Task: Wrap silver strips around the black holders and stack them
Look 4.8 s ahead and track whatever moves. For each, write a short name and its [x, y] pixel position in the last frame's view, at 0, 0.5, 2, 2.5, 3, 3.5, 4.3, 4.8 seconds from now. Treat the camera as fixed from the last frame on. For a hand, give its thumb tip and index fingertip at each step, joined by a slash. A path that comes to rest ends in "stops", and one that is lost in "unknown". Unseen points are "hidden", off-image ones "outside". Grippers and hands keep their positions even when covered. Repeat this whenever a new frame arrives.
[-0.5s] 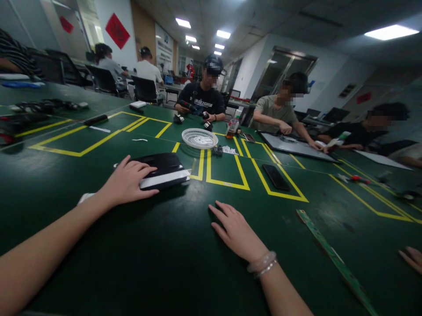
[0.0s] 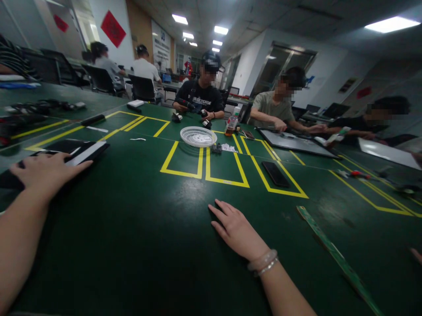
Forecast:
black plastic holder: [56, 160] [48, 168] [48, 166] [152, 181] [187, 206] [184, 204] [161, 187] [62, 156]
silver strip: [67, 164] [68, 170] [239, 172] [252, 184] [245, 163] [165, 212] [147, 197] [70, 160]
left hand: [93, 164]/[73, 170] [90, 168]/[79, 175] [87, 165]/[60, 169] [152, 198]/[157, 173] [177, 232]/[191, 207] [178, 230]/[188, 203] [163, 207]/[171, 178] [110, 162]/[102, 160]
right hand: [213, 223]/[209, 207] [213, 223]/[209, 207] [248, 192]/[244, 189] [250, 194]/[249, 191] [231, 197]/[230, 183] [214, 220]/[202, 212] [215, 217]/[205, 211] [214, 223]/[206, 220]

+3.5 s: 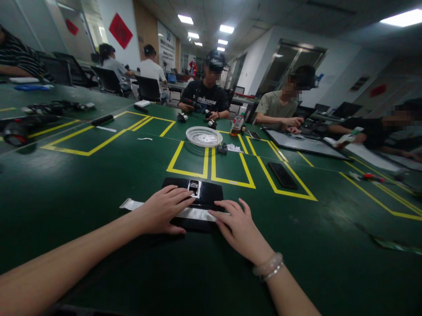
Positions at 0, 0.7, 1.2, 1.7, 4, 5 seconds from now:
black plastic holder: [191, 204] [168, 186] [76, 154] [66, 165] hidden [191, 206]
silver strip: [171, 211] [155, 196] [82, 159] hidden [176, 196] [196, 161]
left hand: [185, 229]/[195, 202] [170, 205]/[178, 178] [120, 161]/[112, 159] unknown
right hand: [221, 220]/[208, 212] [221, 217]/[211, 211] [220, 223]/[212, 220] [219, 224]/[212, 219] [214, 225]/[211, 222] [249, 198]/[245, 189]

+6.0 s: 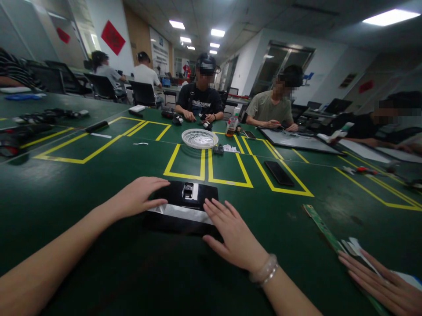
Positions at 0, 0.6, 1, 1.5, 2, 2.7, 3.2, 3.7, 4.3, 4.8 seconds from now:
black plastic holder: [184, 207] [184, 207] [184, 207] [184, 207] [178, 201] [47, 172] [46, 179] [46, 179] [46, 179] [64, 176]
silver strip: [165, 210] [167, 211] [167, 211] [164, 212] [162, 209] [61, 173] [65, 175] [102, 179] [173, 217] [181, 201]
left hand: [166, 200]/[169, 185] [180, 235]/[190, 198] [181, 233]/[191, 199] [185, 235]/[193, 202] [180, 222]/[187, 195] [87, 167]/[74, 176] [86, 167]/[78, 185] [123, 173]/[128, 164] [182, 224]/[194, 221] unknown
right hand: [206, 236]/[203, 207] [202, 237]/[198, 212] [210, 225]/[201, 213] [199, 236]/[195, 216] [217, 216]/[212, 195] [215, 225]/[210, 208] [215, 225]/[210, 208] [215, 226]/[210, 208] [209, 233]/[200, 220] [219, 216]/[211, 206]

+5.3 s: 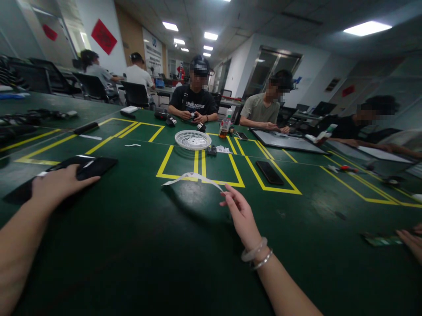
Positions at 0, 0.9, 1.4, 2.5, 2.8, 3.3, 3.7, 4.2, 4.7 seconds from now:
black plastic holder: [65, 176] [180, 209] [180, 209] [162, 193] [125, 165] [86, 172] [40, 180] stops
silver strip: [194, 177] [166, 212] [164, 216] [155, 206] [121, 177] [90, 178] [59, 179] [132, 182] [171, 208]
left hand: [97, 178]/[95, 185] [180, 236]/[188, 228] [178, 229]/[180, 225] [168, 215]/[176, 192] [137, 178]/[131, 163] unknown
right hand: [227, 195]/[225, 184] [208, 220]/[195, 215] [203, 227]/[194, 221] [211, 215]/[202, 206] [212, 216]/[203, 206] [209, 219]/[202, 213] [209, 220]/[203, 215] [208, 220]/[199, 211] [202, 228]/[198, 213]

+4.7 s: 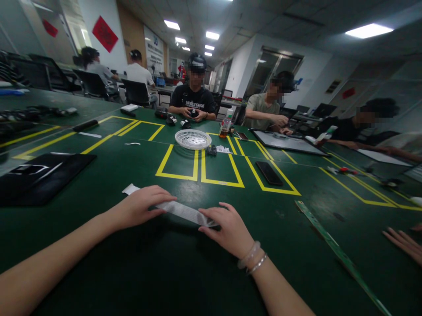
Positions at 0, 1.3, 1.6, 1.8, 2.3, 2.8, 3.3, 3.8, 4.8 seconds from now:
black plastic holder: [40, 177] [37, 174] [42, 175] [88, 165] [182, 213] [178, 210] [180, 210] [164, 195] [48, 175]
silver strip: [170, 207] [231, 172] [234, 181] [235, 182] [233, 178] [160, 217] [161, 216] [150, 203] hidden
left hand: [164, 210]/[177, 201] [85, 170]/[78, 185] [84, 173]/[51, 165] [112, 171]/[95, 157] [171, 239]/[188, 212] [177, 232]/[183, 226] [175, 240]/[186, 212] [163, 217]/[171, 189] unknown
right hand: [201, 228]/[197, 213] [238, 190]/[232, 192] [239, 194]/[233, 191] [240, 194]/[234, 190] [231, 194]/[232, 183] [209, 225]/[194, 218] [204, 228]/[194, 223] [213, 215]/[202, 206] [206, 223]/[198, 222]

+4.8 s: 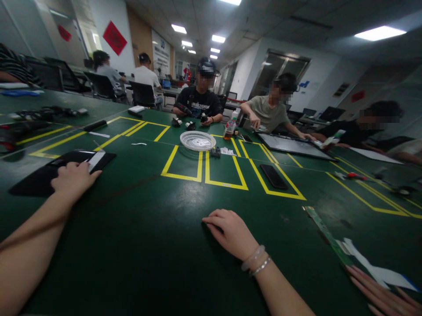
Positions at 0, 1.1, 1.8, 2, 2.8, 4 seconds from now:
black plastic holder: [65, 171] [65, 171] [65, 170] [96, 165] [188, 208] [185, 207]
silver strip: hidden [171, 212] [247, 174] [251, 188] [253, 167] [167, 216]
right hand: [210, 224]/[202, 222] [204, 230]/[198, 223] [248, 192]/[244, 189] [249, 194]/[246, 190] [235, 195]/[237, 183] [218, 213]/[208, 201]

